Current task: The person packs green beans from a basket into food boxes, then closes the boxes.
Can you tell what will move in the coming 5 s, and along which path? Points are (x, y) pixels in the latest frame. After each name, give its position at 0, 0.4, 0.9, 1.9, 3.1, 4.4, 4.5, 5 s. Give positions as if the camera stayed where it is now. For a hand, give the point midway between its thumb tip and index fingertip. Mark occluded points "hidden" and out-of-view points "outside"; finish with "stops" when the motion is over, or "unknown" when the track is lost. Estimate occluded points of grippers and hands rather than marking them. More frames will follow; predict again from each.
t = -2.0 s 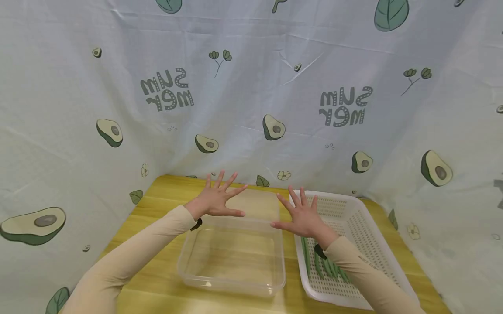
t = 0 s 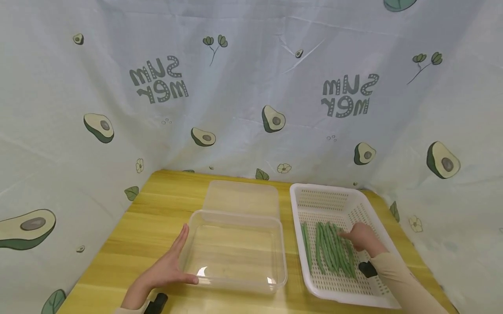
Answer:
green bean: (351, 250) (351, 250) (349, 242) (295, 214) (204, 242) (198, 245) stops
right hand: (357, 241) (359, 247) (362, 243) (304, 204) (212, 235) (228, 227) (234, 223) (276, 208)

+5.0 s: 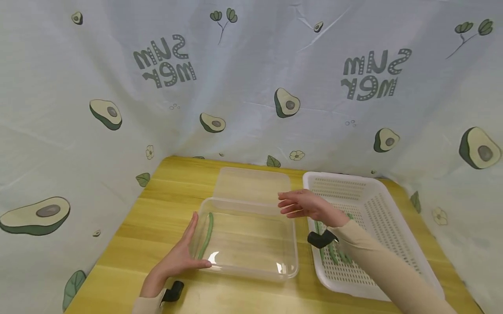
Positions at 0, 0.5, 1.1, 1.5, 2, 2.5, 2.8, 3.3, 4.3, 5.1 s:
green bean: (355, 237) (355, 237) (355, 237) (355, 237) (355, 237) (355, 237) (357, 230) (345, 217) (300, 205) (245, 215)
right hand: (289, 200) (342, 208) (364, 229) (366, 236) (364, 237) (362, 235) (362, 228) (353, 212) (309, 198) (253, 208)

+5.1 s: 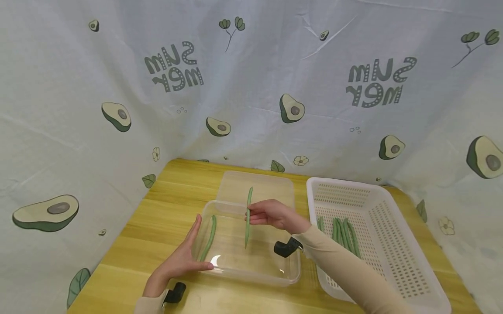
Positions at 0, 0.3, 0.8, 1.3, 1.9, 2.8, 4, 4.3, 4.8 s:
green bean: (248, 217) (237, 221) (223, 229) (221, 235) (219, 241) stops
right hand: (256, 211) (245, 216) (230, 226) (228, 231) (230, 231) (268, 203) (342, 211) (352, 222) (363, 235)

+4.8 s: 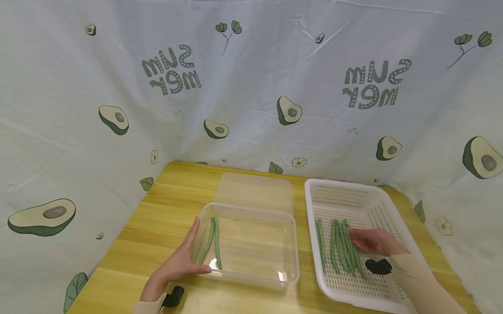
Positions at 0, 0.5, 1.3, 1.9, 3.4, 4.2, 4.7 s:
green bean: (354, 247) (354, 246) (357, 243) (343, 224) (248, 217) (228, 235) (226, 240)
right hand: (361, 236) (363, 242) (367, 237) (352, 212) (258, 206) (237, 224) (234, 232)

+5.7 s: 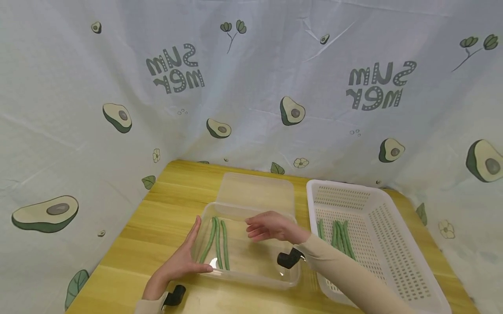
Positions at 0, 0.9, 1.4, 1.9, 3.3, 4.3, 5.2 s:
green bean: (348, 242) (348, 242) (348, 242) (348, 242) (353, 235) (312, 212) (253, 220)
right hand: (256, 225) (344, 219) (358, 235) (357, 243) (362, 230) (323, 205) (262, 215)

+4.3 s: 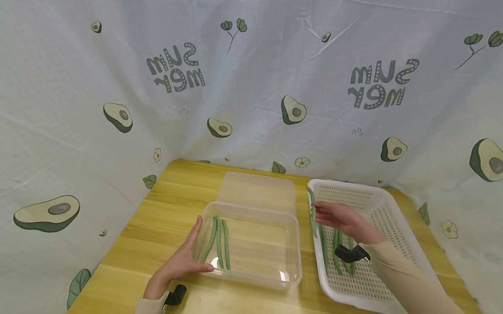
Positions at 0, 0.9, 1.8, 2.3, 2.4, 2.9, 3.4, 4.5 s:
green bean: (313, 212) (253, 220) (237, 238) (234, 246) stops
right hand: (324, 205) (263, 215) (245, 234) (246, 235) (246, 235) (268, 214) (315, 200) (362, 234)

